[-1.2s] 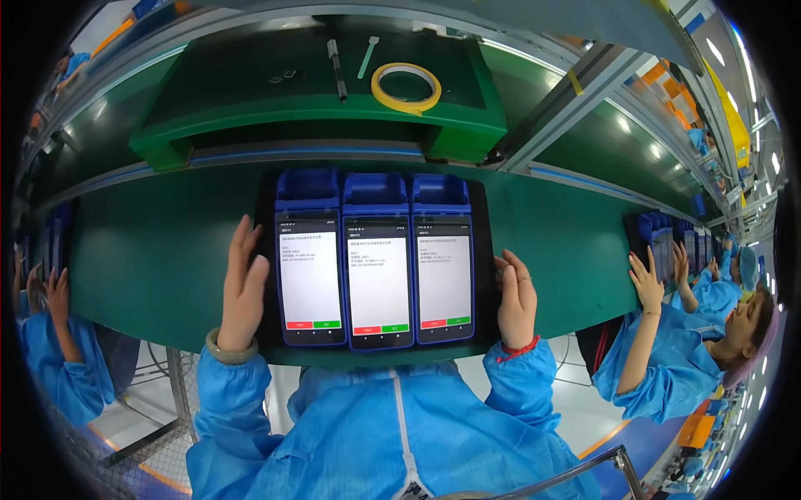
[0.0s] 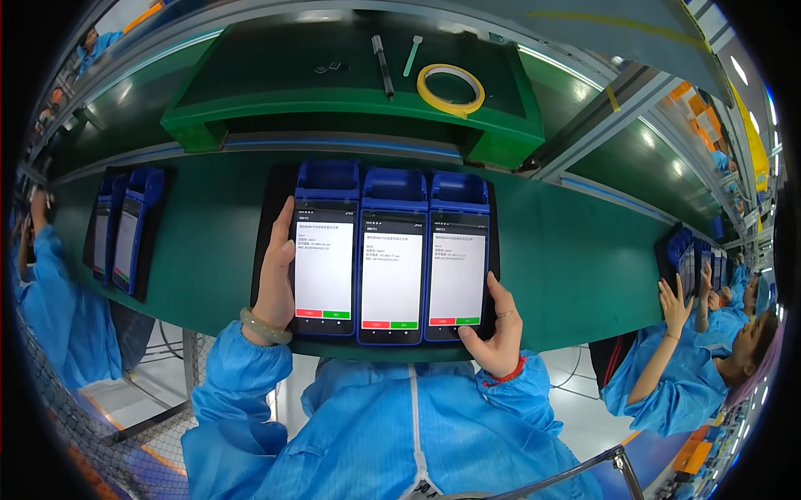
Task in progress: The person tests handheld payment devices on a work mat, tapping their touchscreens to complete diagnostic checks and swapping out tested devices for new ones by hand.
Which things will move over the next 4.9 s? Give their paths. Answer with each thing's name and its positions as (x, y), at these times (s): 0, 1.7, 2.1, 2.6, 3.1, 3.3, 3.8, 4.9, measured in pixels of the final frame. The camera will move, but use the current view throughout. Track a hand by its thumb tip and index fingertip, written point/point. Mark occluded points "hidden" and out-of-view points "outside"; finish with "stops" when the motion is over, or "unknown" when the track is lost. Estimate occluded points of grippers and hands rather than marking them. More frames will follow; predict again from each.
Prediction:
left hand: (294, 246)/(290, 198) (308, 344)/(323, 320) (305, 359)/(312, 338) (303, 355)/(307, 333) (297, 341)/(293, 316) (300, 329)/(295, 305) (320, 311)/(282, 243) (299, 320)/(271, 238)
right hand: (459, 330)/(488, 276) (494, 330)/(495, 313) (437, 352)/(438, 329) (410, 355)/(403, 334) (484, 346)/(485, 326) (476, 342)/(479, 324) (459, 351)/(459, 332) (477, 326)/(495, 296)

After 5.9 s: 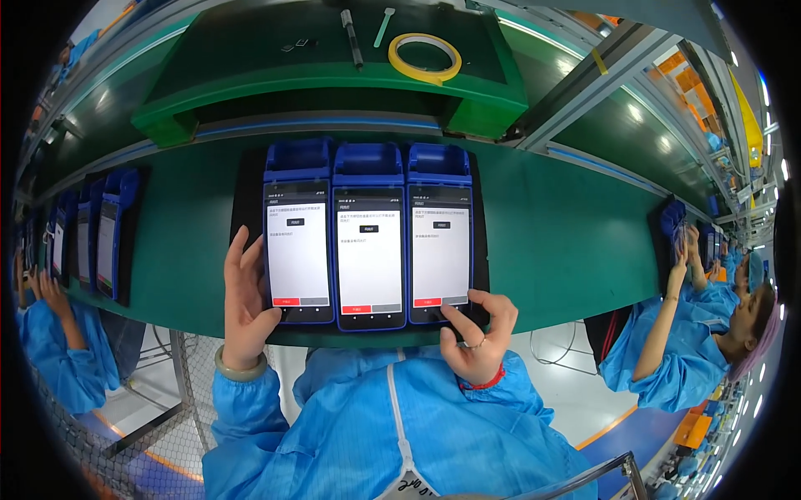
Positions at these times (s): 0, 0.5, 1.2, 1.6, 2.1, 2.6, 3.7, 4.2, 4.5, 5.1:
blue handheld payment terminal: (298, 232) (298, 232) (298, 232) (298, 232) (298, 232) (298, 232) (315, 217) (330, 222) stops
blue handheld payment terminal: (370, 237) (370, 237) (370, 237) (370, 237) (370, 237) (370, 237) (382, 233) (390, 229) stops
blue handheld payment terminal: (439, 235) (439, 235) (439, 235) (439, 235) (439, 235) (439, 235) (450, 245) (453, 232) (457, 238) (457, 238)
black work mat: (360, 237) (360, 237) (360, 237) (360, 237) (360, 237) (360, 237) (370, 228) (395, 219) (408, 221) (408, 221)
right hand: (448, 327)/(447, 307) (373, 336)/(365, 314) (517, 291)/(528, 269) (497, 312)/(502, 292) (399, 348)/(396, 323) (451, 330)/(456, 303) (244, 304)/(248, 285) (196, 273)/(202, 257) (182, 250)/(185, 244) (164, 241)/(173, 238)

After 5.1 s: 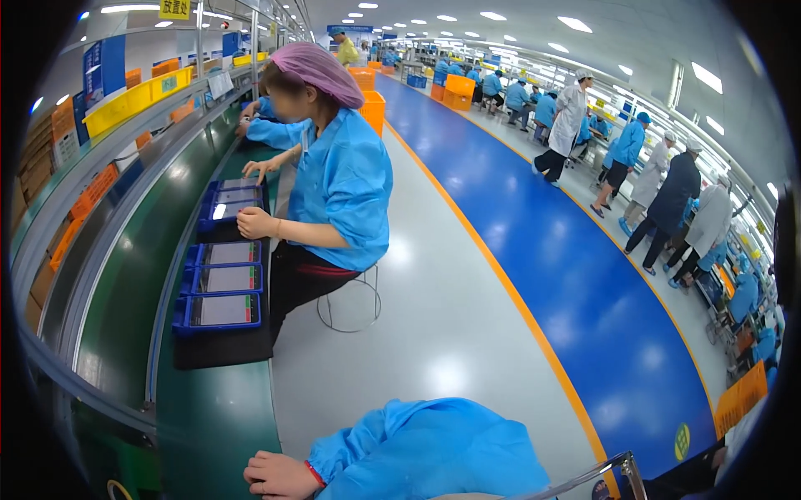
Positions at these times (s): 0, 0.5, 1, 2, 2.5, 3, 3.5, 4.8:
blue handheld payment terminal: hidden hidden hidden outside outside outside outside (222, 482)
right hand: (266, 499)/(262, 491) (266, 499)/(262, 492) (268, 499)/(265, 492) (204, 484)/(188, 465) (198, 484)/(186, 475) outside/(183, 479) (229, 490)/(205, 463) (288, 482)/(264, 480)

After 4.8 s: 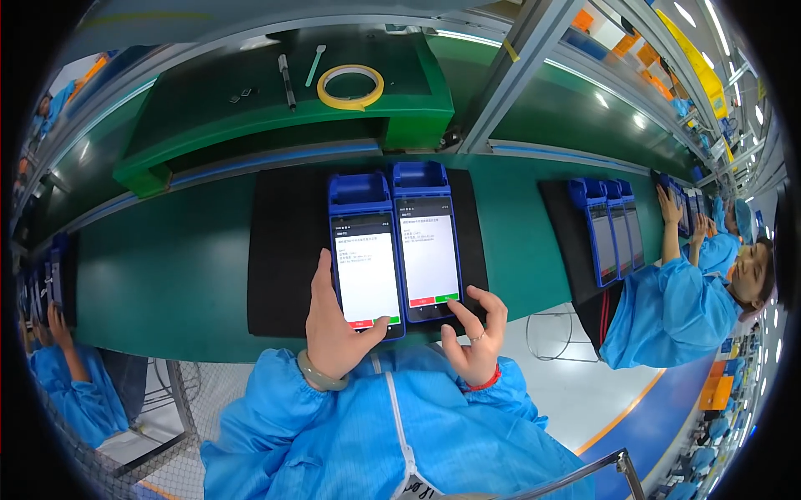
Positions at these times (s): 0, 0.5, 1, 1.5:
left hand: (382, 322)/(327, 252) (385, 349)/(344, 261) (378, 334)/(328, 263) (279, 277)/(243, 235)
right hand: (450, 328)/(454, 305) (468, 305)/(490, 272) (466, 301)/(492, 268) (461, 301)/(493, 263)

